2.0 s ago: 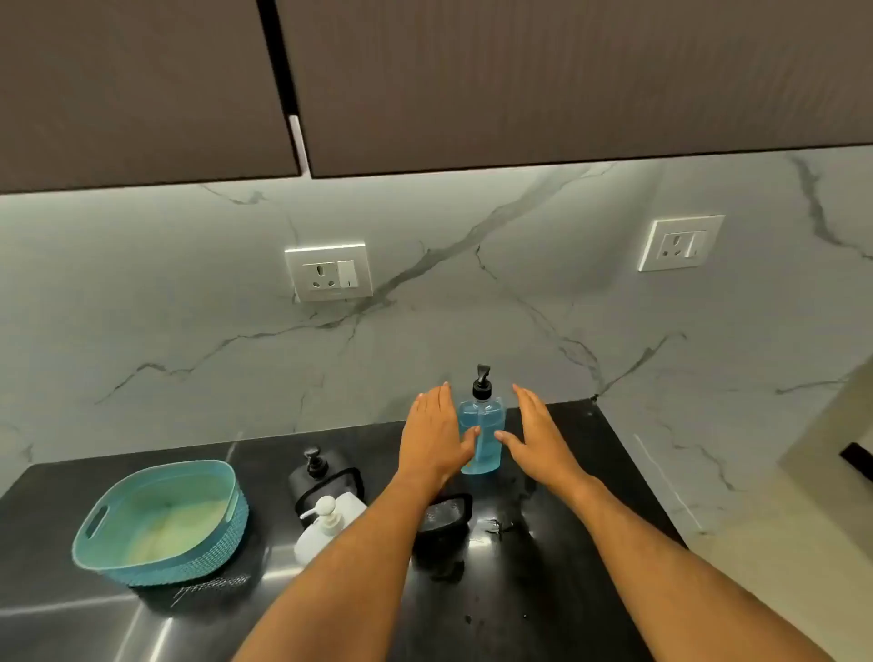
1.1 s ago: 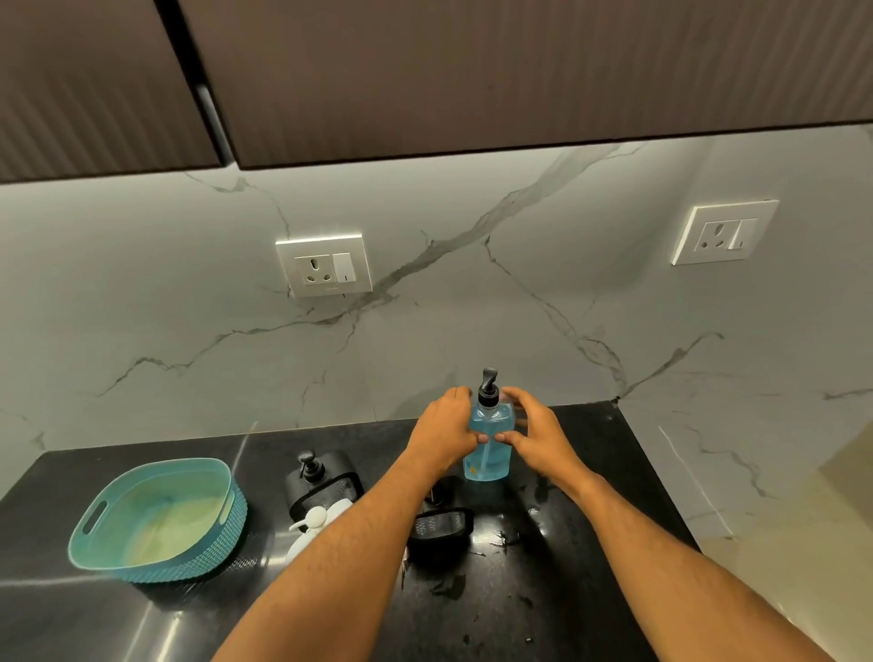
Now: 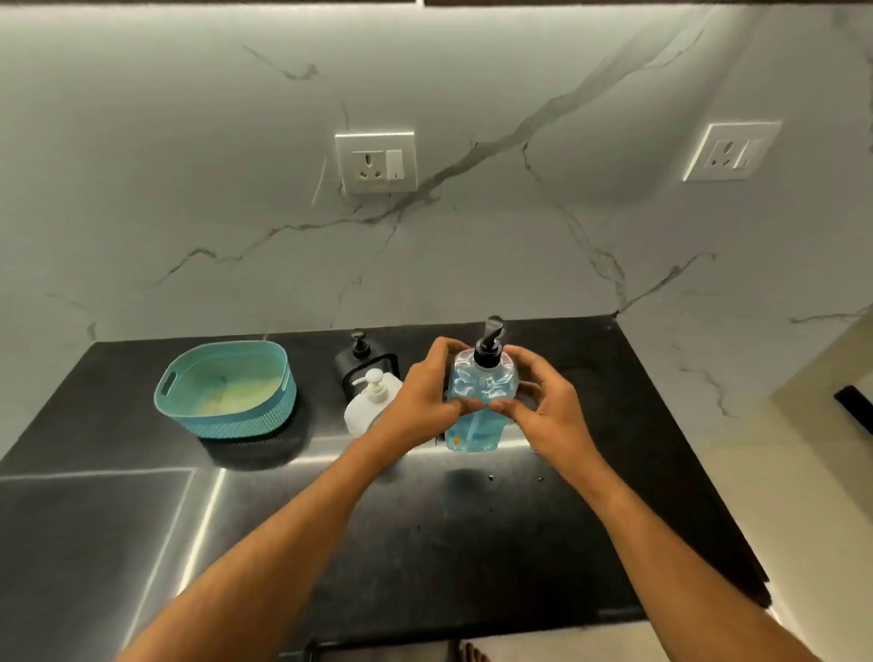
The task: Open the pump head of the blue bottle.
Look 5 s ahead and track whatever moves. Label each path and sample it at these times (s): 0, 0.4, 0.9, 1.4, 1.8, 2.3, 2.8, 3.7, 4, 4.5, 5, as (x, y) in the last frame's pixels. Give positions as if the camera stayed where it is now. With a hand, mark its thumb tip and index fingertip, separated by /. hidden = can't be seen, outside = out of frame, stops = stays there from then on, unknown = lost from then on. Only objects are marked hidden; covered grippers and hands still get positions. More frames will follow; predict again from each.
clear blue soap bottle: (480, 403) (449, 450) (448, 449) (444, 451) (444, 451) (443, 450) (445, 452) (450, 448) (449, 450) (487, 439) (531, 424)
black pump head with tube: (488, 347) (452, 408) (452, 407) (450, 403) (454, 400) (450, 407) (453, 403) (455, 392) (461, 385) (527, 352) (615, 329)
left hand: (477, 401)/(464, 356) (449, 457)/(445, 404) (467, 447)/(447, 403) (463, 447)/(447, 402) (461, 449)/(446, 405) (462, 449)/(447, 402) (463, 450)/(447, 404) (472, 463)/(446, 401) (468, 458)/(449, 402) (503, 452)/(487, 399) (552, 433)/(537, 383)
right hand: (489, 403)/(502, 352) (456, 457)/(463, 400) (443, 438)/(460, 382) (444, 420)/(442, 385) (436, 412)/(445, 381) (442, 431)/(445, 342) (442, 423)/(448, 352) (450, 411)/(440, 351) (450, 404)/(444, 374) (510, 362)/(515, 331) (592, 334)/(608, 304)

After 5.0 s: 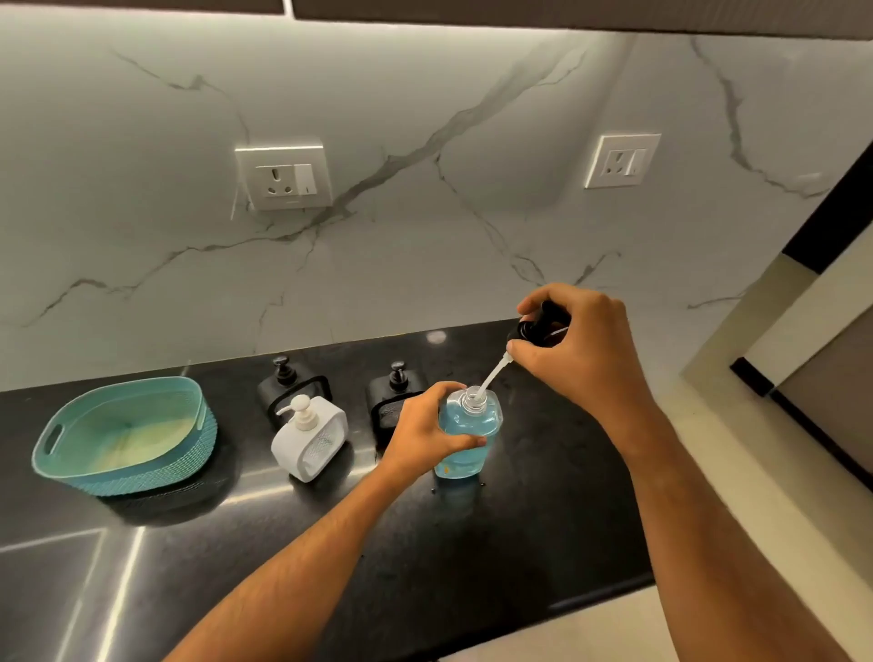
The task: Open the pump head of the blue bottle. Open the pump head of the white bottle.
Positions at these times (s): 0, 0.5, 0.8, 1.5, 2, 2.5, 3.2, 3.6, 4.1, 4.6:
clear blue soap bottle: (467, 433) (484, 411) (482, 401) (482, 384) stops
black pump head with tube: (529, 334) (615, 313) (619, 328) (536, 437) (531, 441) (531, 441) (512, 444) stops
white square dispenser bottle: (310, 442) (310, 442) (310, 442) (310, 442) (310, 442) (310, 442) (310, 442) (313, 441) (321, 469) (346, 488)
white pump head with tube: (303, 412) (303, 412) (303, 412) (303, 412) (303, 412) (303, 412) (303, 412) (306, 414) (324, 443) (353, 468)
left hand: (485, 439)/(468, 392) (501, 415)/(483, 371) (498, 404)/(479, 364) (497, 387)/(478, 351) (496, 390)/(477, 350) (489, 389)/(456, 336) (333, 481)/(288, 443) (324, 464)/(279, 433) (332, 475)/(314, 457) (357, 504)/(340, 474)
right hand: (509, 341)/(521, 311) (596, 312)/(617, 301) (614, 335)/(636, 329) (526, 466)/(534, 444) (515, 470)/(529, 440) (514, 464)/(535, 433) (384, 459)/(389, 429) (335, 443)/(338, 398) (304, 471)/(328, 437) (363, 487)/(345, 467)

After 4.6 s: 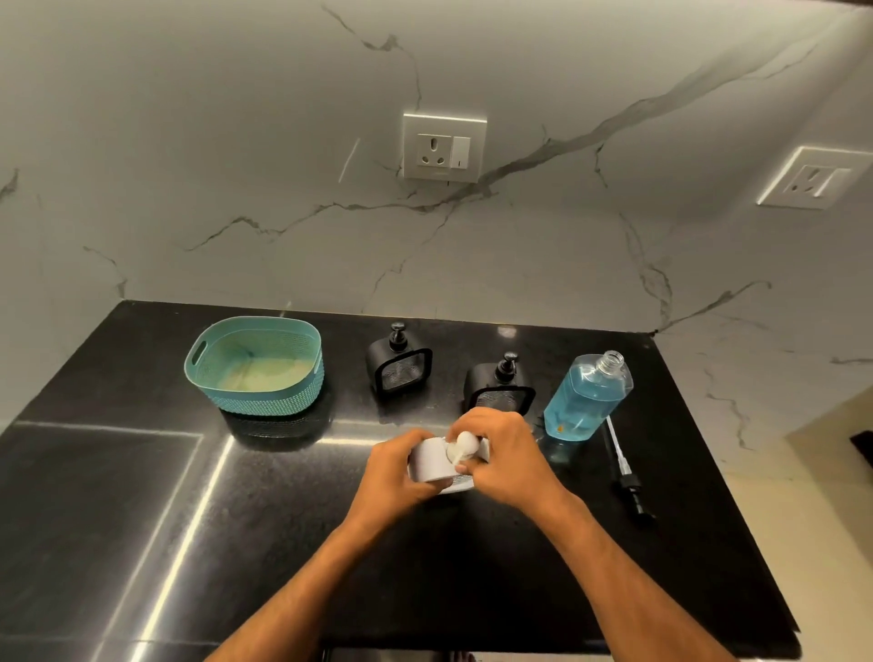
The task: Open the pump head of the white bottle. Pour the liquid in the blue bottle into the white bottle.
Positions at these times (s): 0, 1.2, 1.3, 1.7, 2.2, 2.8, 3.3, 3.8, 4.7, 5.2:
clear blue soap bottle: (587, 399) (587, 399) (587, 399) (587, 399) (587, 399) (587, 399) (587, 399) (587, 399) (589, 406) (590, 416)
white square dispenser bottle: (442, 463) (465, 477) (466, 477) (475, 476) (462, 473) (459, 481) (474, 472) (516, 445) (488, 428) (481, 429)
white pump head with tube: (464, 448) (489, 457) (491, 463) (539, 438) (544, 486) (522, 510) (524, 520) stops
left hand: (453, 481)/(440, 448) (482, 494)/(471, 463) (486, 498)/(473, 464) (473, 495)/(461, 458) (459, 497)/(447, 467) (454, 501)/(445, 462) (469, 489)/(461, 452) (513, 463)/(503, 428) (530, 450)/(476, 444) (514, 456)/(474, 444)
right hand: (465, 468)/(453, 444) (474, 466)/(486, 420) (489, 473)/(482, 443) (536, 448)/(518, 426) (528, 499)/(550, 488) (503, 519)/(527, 506) (555, 470)/(582, 447) (586, 431)/(623, 381) (566, 421)/(601, 384) (561, 432)/(596, 416)

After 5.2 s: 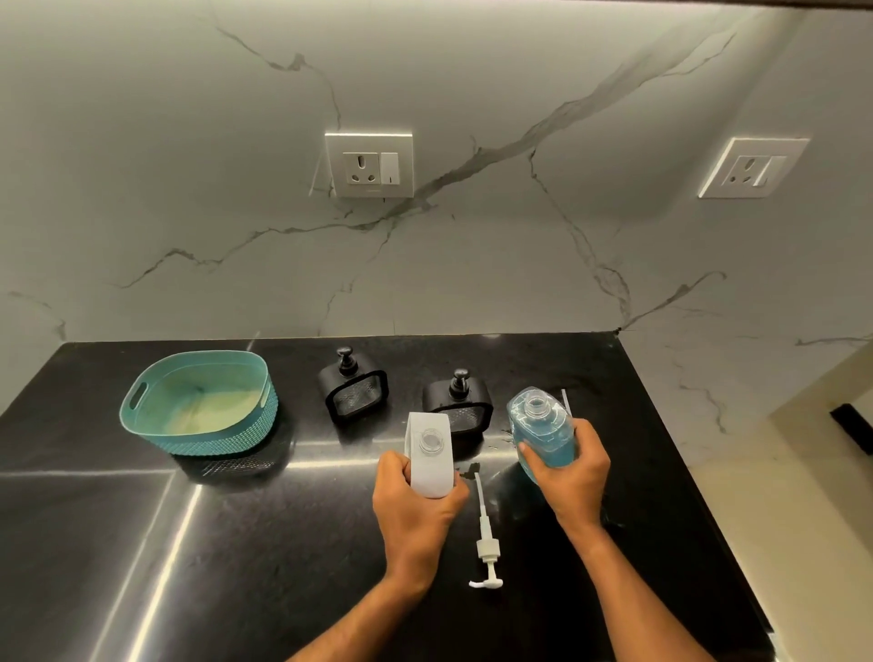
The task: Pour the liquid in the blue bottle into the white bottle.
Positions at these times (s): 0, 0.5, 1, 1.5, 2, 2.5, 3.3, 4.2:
clear blue soap bottle: (543, 430) (501, 444) (478, 452) (491, 461) (499, 461) stops
right hand: (517, 448)/(549, 429) (492, 447)/(523, 418) (488, 464)/(512, 422) (492, 467)/(513, 421) (500, 467)/(514, 421) stops

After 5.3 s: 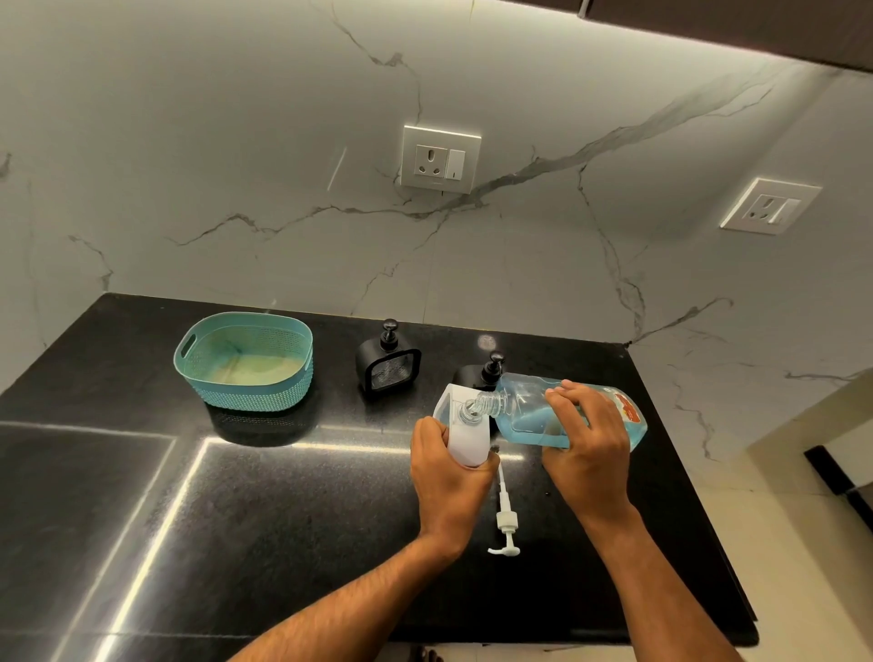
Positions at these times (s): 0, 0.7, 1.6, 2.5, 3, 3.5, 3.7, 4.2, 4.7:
clear blue soap bottle: (562, 412) (563, 411) (563, 412) (560, 413) (549, 404) (569, 374) (568, 357) (550, 343) (542, 345)
white square dispenser bottle: (467, 424) (466, 424) (467, 424) (468, 425) (475, 425) (485, 439) (482, 435) (479, 423) (483, 418)
left hand: (497, 451)/(454, 434) (496, 449)/(454, 433) (497, 449)/(455, 434) (498, 451)/(456, 436) (501, 451)/(462, 434) (486, 454)/(464, 425) (479, 448)/(461, 418) (469, 434)/(456, 405) (476, 426)/(461, 398)
right hand: (539, 440)/(552, 396) (538, 437)/(554, 395) (537, 438)/(554, 394) (538, 441)/(552, 396) (535, 427)/(561, 392) (550, 391)/(577, 352) (554, 371)/(577, 337) (543, 354)/(557, 323) (538, 358)/(550, 327)

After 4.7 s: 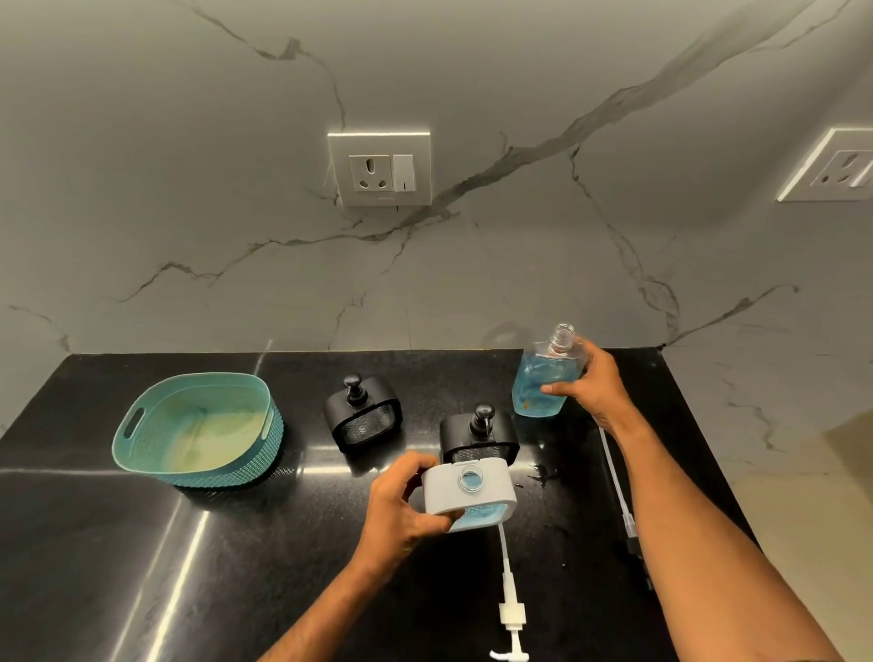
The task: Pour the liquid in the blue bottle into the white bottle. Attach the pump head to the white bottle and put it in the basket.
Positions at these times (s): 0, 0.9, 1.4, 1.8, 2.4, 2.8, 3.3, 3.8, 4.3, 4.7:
white square dispenser bottle: (469, 494) (463, 524) (444, 571) (434, 573) (422, 578) (415, 581) (428, 578) (427, 580) (418, 578) (417, 579)
white pump head with tube: (511, 607) (511, 607) (513, 602) (519, 564) (444, 572) (436, 563) (432, 576) (433, 575) (440, 563) (438, 563)
left hand: (461, 506)/(441, 469) (454, 538)/(431, 496) (436, 588)/(414, 542) (423, 589)/(406, 549) (429, 596)/(410, 549) stops
right hand: (543, 392)/(556, 349) (537, 506)/(547, 505) (507, 619)/(521, 601) (516, 584)/(525, 555) (446, 595)/(432, 557) (427, 587)/(447, 572) (411, 617)/(465, 510) (425, 605)/(455, 496) (424, 587)/(452, 574) (414, 589)/(444, 569)

